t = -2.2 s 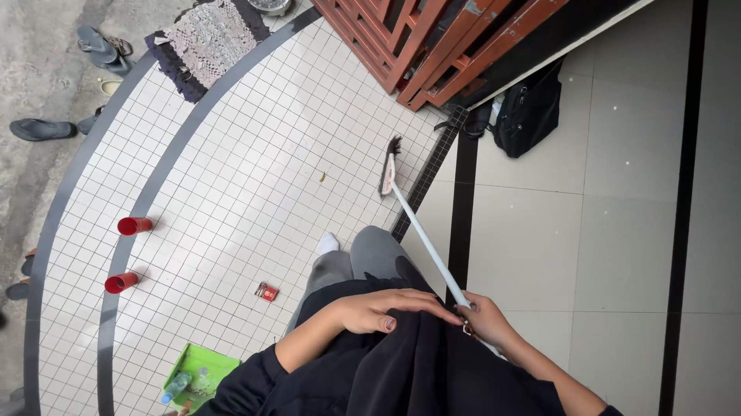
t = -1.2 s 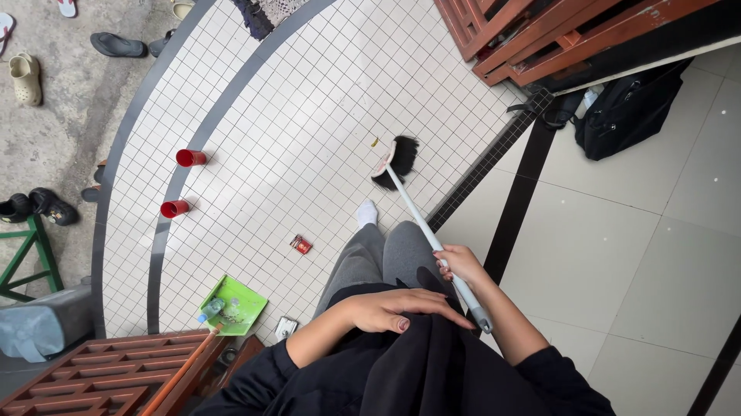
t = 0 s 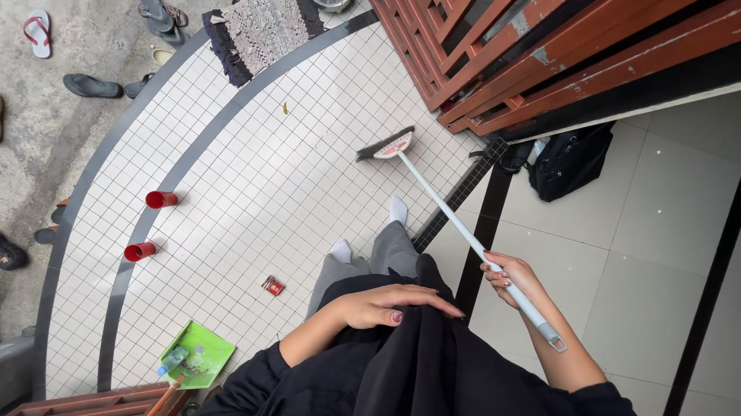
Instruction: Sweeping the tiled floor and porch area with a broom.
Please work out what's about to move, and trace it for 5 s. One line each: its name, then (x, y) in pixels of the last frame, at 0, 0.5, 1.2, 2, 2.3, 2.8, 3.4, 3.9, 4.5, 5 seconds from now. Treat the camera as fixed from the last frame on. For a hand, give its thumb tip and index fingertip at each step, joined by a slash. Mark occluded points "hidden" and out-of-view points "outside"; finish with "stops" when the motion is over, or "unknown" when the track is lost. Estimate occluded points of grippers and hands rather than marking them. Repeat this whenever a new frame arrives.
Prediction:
broom with pale handle and black bristles: (447, 210) (456, 164) (507, 159) (519, 167) (410, 119) (462, 109) (297, 87) outside outside (329, 83)
left hand: (398, 318)/(453, 314) (445, 241)/(492, 236) (489, 214)/(526, 200) (508, 206)/(539, 191) (481, 208)/(507, 187) (398, 149)/(436, 120) (293, 142)/(338, 106) (205, 3)/outside outside outside
right hand: (488, 254)/(478, 252) (479, 190)/(475, 193) (536, 177)/(539, 182) (548, 182)/(549, 188) (443, 137)/(444, 141) (510, 135)/(505, 137) (331, 88)/(334, 91) outside outside outside/(345, 5)

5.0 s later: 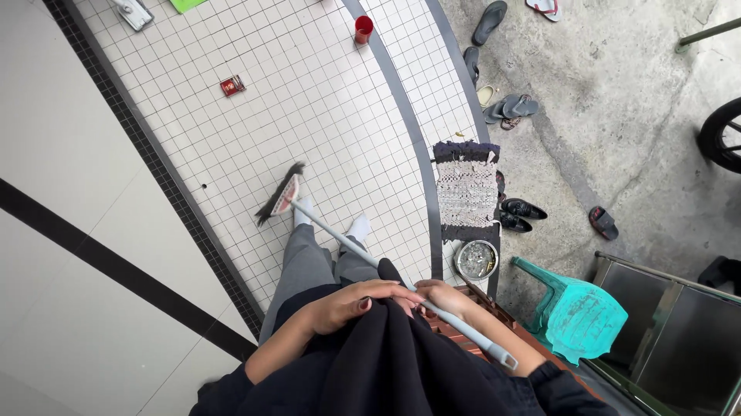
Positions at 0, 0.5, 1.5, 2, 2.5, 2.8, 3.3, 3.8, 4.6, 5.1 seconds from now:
broom with pale handle and black bristles: (361, 253) (412, 215) (263, 218) (391, 155) (305, 182) (250, 177) (426, 107) (425, 149) (521, 159) (479, 147)
left hand: (368, 303)/(419, 299) (323, 326)/(385, 304) (168, 242)/(268, 240) (118, 230)/(227, 221) (113, 220)/(221, 212) (126, 210)/(234, 203) (238, 128)/(321, 138) (398, 48)/(447, 86) (516, 31)/(529, 91) outside
right hand: (416, 294)/(413, 295) (450, 249)/(453, 245) (322, 241)/(328, 240) (410, 197)/(418, 196) (342, 223)/(348, 221) (293, 202)/(298, 198) (443, 150)/(453, 153) (463, 182)/(459, 181) (527, 224)/(521, 232) (470, 166)/(466, 176)

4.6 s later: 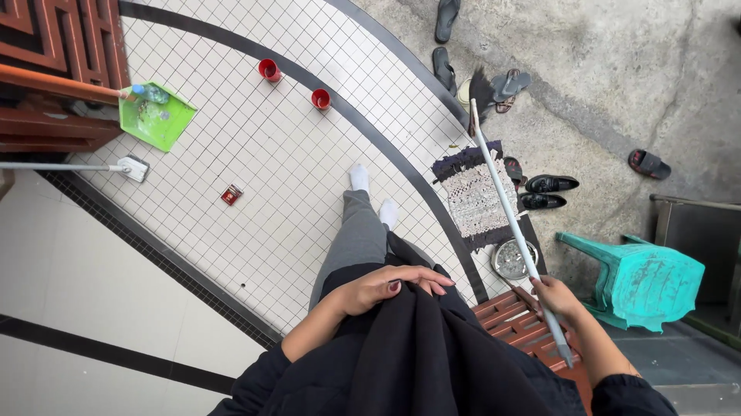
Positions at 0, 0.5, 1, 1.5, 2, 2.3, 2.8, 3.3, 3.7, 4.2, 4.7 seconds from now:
broom with pale handle and black bristles: (506, 205) (460, 204) (455, 99) (438, 114) (468, 140) (407, 115) (403, 7) (393, 55) outside outside (282, 169)
left hand: (397, 286)/(445, 281) (366, 170)/(420, 190) (333, 81)/(396, 119) (304, 63)/(369, 104) (277, 44)/(353, 81) (244, 49)/(328, 82) (241, 8)/(328, 32) outside (250, 48)/(326, 45) (200, 150)/(271, 111) (122, 330)/(193, 258)
right hand: (531, 276)/(529, 281) (457, 227)/(456, 240) (465, 164)/(460, 165) (440, 141)/(440, 153) (463, 171)/(462, 183) (412, 131)/(413, 138) (431, 59)/(431, 70) (406, 59)/(409, 62) outside outside (310, 154)/(324, 149)

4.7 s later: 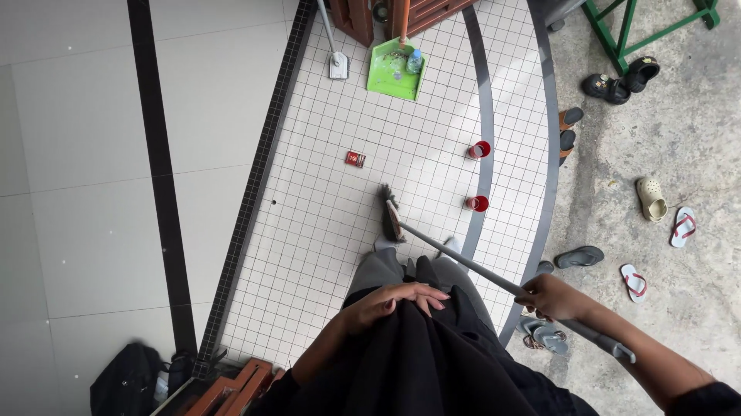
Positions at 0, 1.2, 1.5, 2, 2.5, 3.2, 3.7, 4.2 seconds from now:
broom with pale handle and black bristles: (480, 270) (510, 46) (521, 86) (512, 3) (546, 66) (560, 98) outside (589, 54)
left hand: (388, 303)/(441, 299) (421, 60)/(472, 92) (449, 5)/(494, 54) outside outside outside outside outside
right hand: (516, 300)/(520, 304) (527, 102)/(520, 106) (543, 133)/(544, 145) (523, 59)/(515, 64) (536, 90)/(529, 102) (554, 110)/(552, 114) (631, 25)/(618, 30) (586, 59)/(584, 62)

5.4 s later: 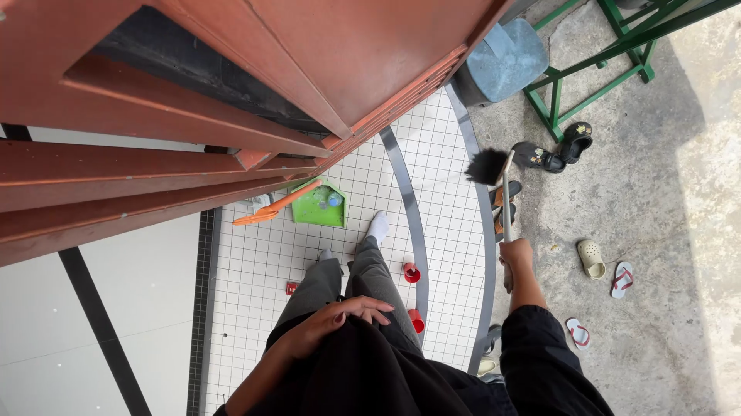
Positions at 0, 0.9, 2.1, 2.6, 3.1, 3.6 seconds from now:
broom with pale handle and black bristles: (506, 210) (495, 290) outside outside outside outside
left hand: (344, 316)/(393, 309) outside/(311, 409) outside outside unknown
right hand: (499, 244)/(501, 253) (489, 312)/(490, 320) outside outside outside outside

